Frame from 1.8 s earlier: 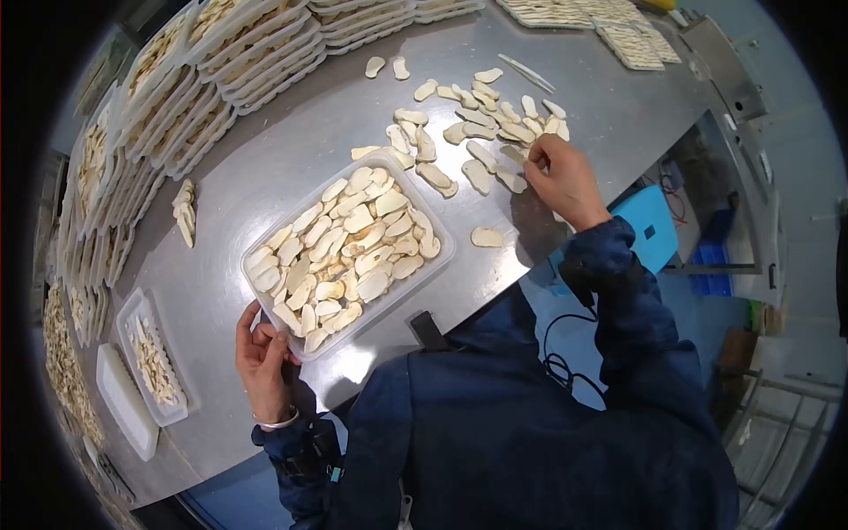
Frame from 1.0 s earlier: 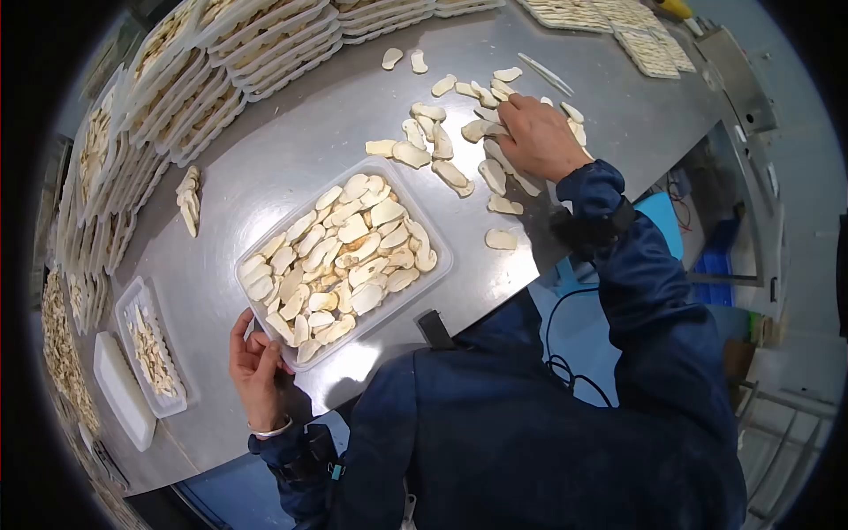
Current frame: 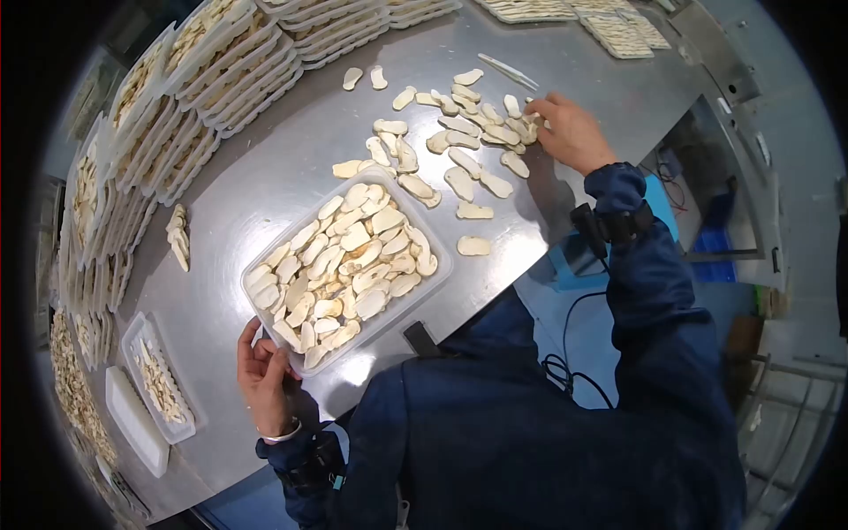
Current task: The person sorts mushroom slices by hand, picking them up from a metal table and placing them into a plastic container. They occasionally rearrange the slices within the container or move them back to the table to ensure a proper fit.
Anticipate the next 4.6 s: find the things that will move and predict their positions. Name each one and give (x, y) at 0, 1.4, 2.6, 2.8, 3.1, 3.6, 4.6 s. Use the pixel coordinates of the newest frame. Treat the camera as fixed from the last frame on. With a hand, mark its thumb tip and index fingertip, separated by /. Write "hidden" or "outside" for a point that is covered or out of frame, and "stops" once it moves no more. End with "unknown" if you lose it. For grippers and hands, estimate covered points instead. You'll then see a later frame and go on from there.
curved mushroom slice: hidden hidden hidden hidden hidden (491, 107) (505, 224)
right hand: (545, 124)/(535, 113) (492, 110)/(502, 104) (499, 115)/(509, 109) (498, 115)/(504, 108) (498, 114)/(504, 107) (494, 110)/(495, 101) (527, 225)/(516, 213)

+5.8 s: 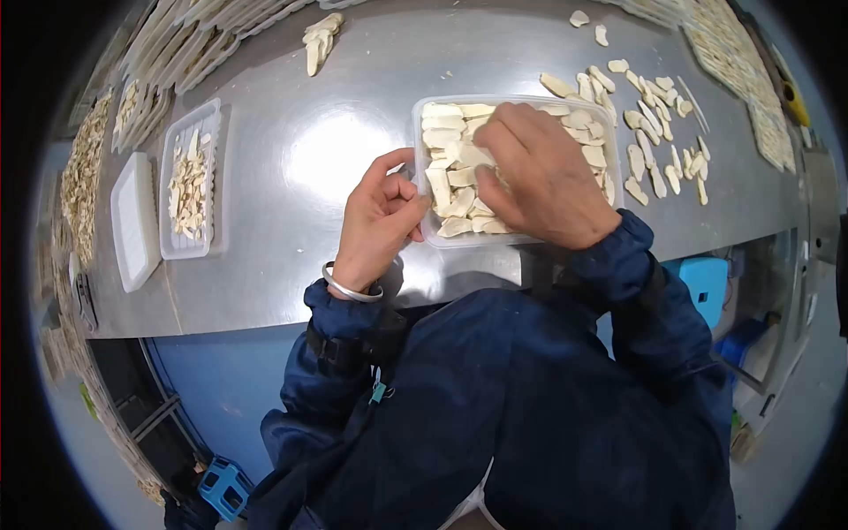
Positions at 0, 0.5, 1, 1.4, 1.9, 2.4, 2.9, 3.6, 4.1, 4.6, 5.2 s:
clear plastic container of mushroom slices: (517, 170) (514, 169) (519, 173) (517, 173) (512, 171) (502, 171) (503, 171) (513, 171) (505, 168) (495, 169) (494, 169)
mushroom slice: (631, 191) (631, 191) (631, 191) (631, 191) (634, 182) (445, 164) (438, 163) hidden hidden hidden hidden
curved mushroom slice: (474, 155) (445, 147) hidden hidden hidden hidden hidden hidden hidden hidden hidden
left hand: (428, 199)/(417, 158) (429, 199)/(418, 157) (425, 202)/(415, 159) (420, 199)/(404, 158) (416, 200)/(403, 160) (414, 198)/(404, 160) (414, 199)/(404, 161) (411, 198)/(397, 157) (405, 197)/(393, 159) (398, 197)/(393, 161) (404, 202)/(394, 160)
right hand: (498, 169)/(500, 148) (467, 160)/(464, 143) (598, 132)/(603, 116) (654, 210)/(659, 197) (637, 197)/(647, 187) (463, 173)/(458, 157) (455, 170)/(456, 157) (634, 233)/(642, 216) (628, 218)/(639, 203) (444, 191)/(438, 167) (498, 159)/(502, 131)

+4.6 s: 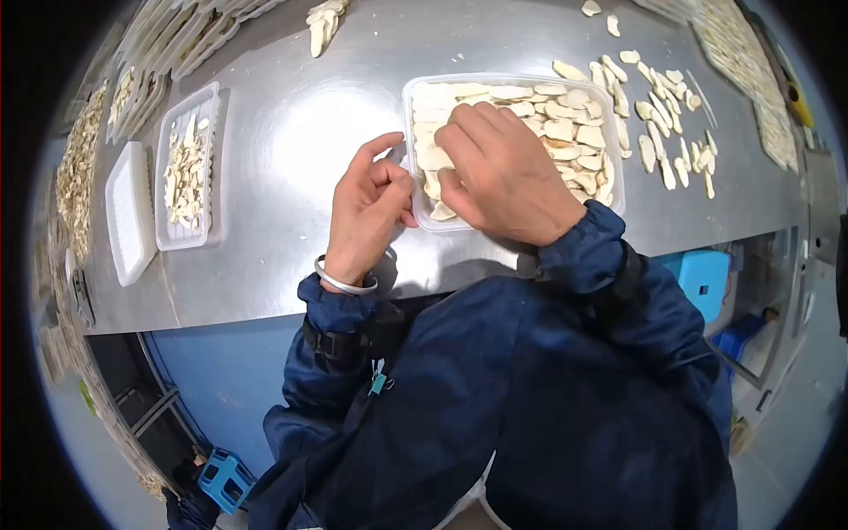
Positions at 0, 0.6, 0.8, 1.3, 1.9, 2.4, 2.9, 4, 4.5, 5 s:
clear plastic container of mushroom slices: (511, 152) (507, 154) (513, 155) (467, 163) (482, 157) (500, 152) stops
wide mushroom slice: (623, 101) (623, 101) (623, 101) (624, 105) (640, 112) stops
left hand: (410, 180)/(403, 142) (416, 185)/(404, 141) (418, 187)/(404, 141) (364, 206)/(347, 159) (384, 201)/(365, 154) (404, 190)/(389, 144) (405, 189)/(389, 144) (399, 187)/(388, 144) (406, 191)/(389, 143) (408, 189)/(387, 142)
right hand: (459, 174)/(454, 149) (520, 142)/(527, 113) (688, 124)/(690, 118) (628, 108)/(639, 105) (666, 112)/(664, 104) (655, 161)/(662, 155) (637, 146)/(646, 141) (457, 182)/(458, 165) (737, 158)/(736, 158) (672, 94)/(680, 97)

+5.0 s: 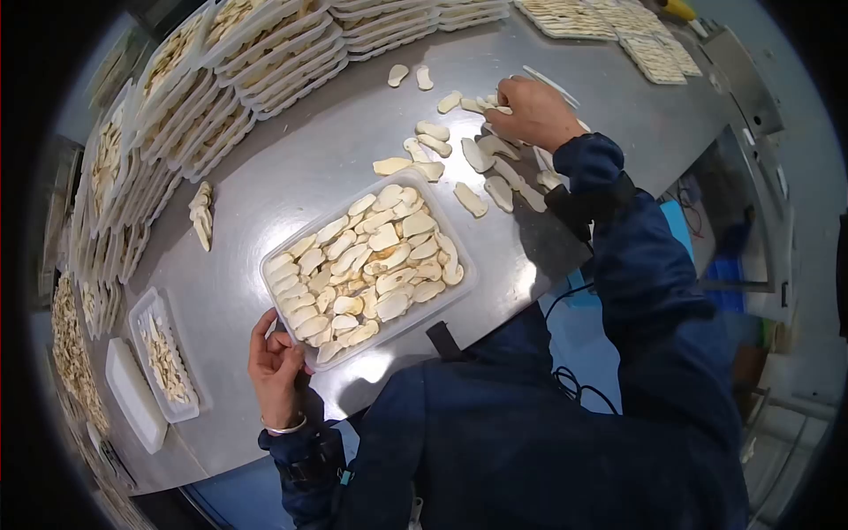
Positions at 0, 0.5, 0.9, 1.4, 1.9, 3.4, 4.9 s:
right hand: (496, 113)/(511, 107) (516, 103)/(522, 103) (542, 95)/(545, 96) (528, 110)/(530, 109) (468, 175)/(460, 158) (588, 129)/(591, 131) (557, 92)/(557, 87)

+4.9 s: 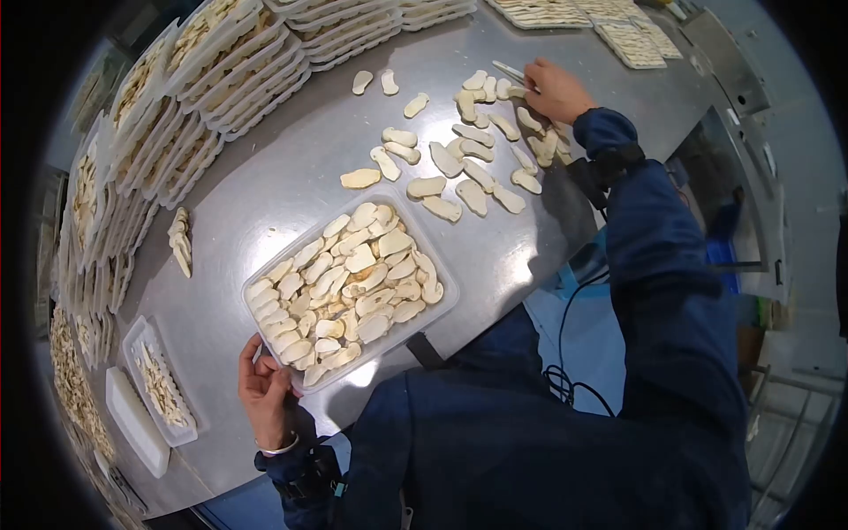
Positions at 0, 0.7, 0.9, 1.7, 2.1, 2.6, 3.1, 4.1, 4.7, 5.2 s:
small mushroom slice: (504, 89) (504, 89) (504, 89) (523, 101) (487, 263) (483, 261) (304, 357) stops
narrow mushroom slice: (518, 91) (583, 130) stops
right hand: (533, 90)/(532, 85) (576, 100)/(571, 92) (524, 90)/(516, 77) (536, 111)/(541, 105) (511, 269)/(515, 243) (499, 265)/(501, 253) (325, 358)/(314, 349) (371, 306)/(359, 295) (519, 223)/(526, 202) (516, 221)/(526, 204)

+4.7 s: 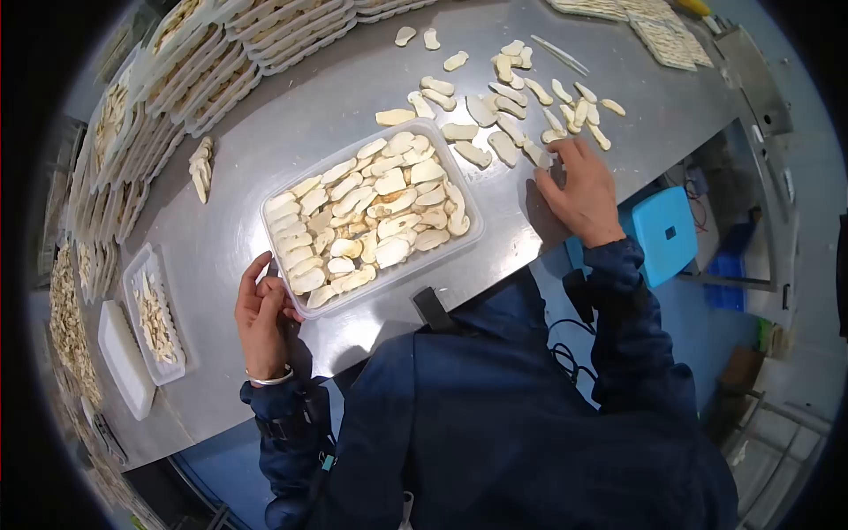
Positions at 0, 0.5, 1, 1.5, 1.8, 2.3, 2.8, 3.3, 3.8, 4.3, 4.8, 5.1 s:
clear plastic container of mushroom slices: (371, 216) (371, 216) (371, 216) (371, 216) (371, 216) (364, 218) (343, 240) stops
broad mushroom slice: (537, 154) (539, 156) (346, 279) (300, 302) (294, 312) stops
mushroom slice: (551, 136) (551, 136) (551, 136) (551, 136) (551, 136) (551, 136) (538, 147) (525, 158) (531, 158) (297, 210) (275, 212) (272, 214)
left hand: (279, 283)/(271, 255) (281, 286)/(271, 255) (279, 288)/(271, 255) (279, 288)/(272, 255) (280, 287)/(271, 256) (273, 287)/(264, 261) (259, 319)/(246, 294) (254, 352)/(236, 334) (255, 348)/(240, 332) (271, 349)/(253, 323) stops
right hand: (548, 170)/(556, 152) (544, 171)/(555, 157) (368, 284)/(357, 262) (330, 302)/(315, 286) (391, 236)/(381, 211) (472, 221)/(466, 198) (540, 130)/(545, 124) (543, 146)/(549, 146) (543, 163)/(542, 150) (313, 210)/(308, 202) (285, 212)/(281, 207) (282, 212)/(275, 205)

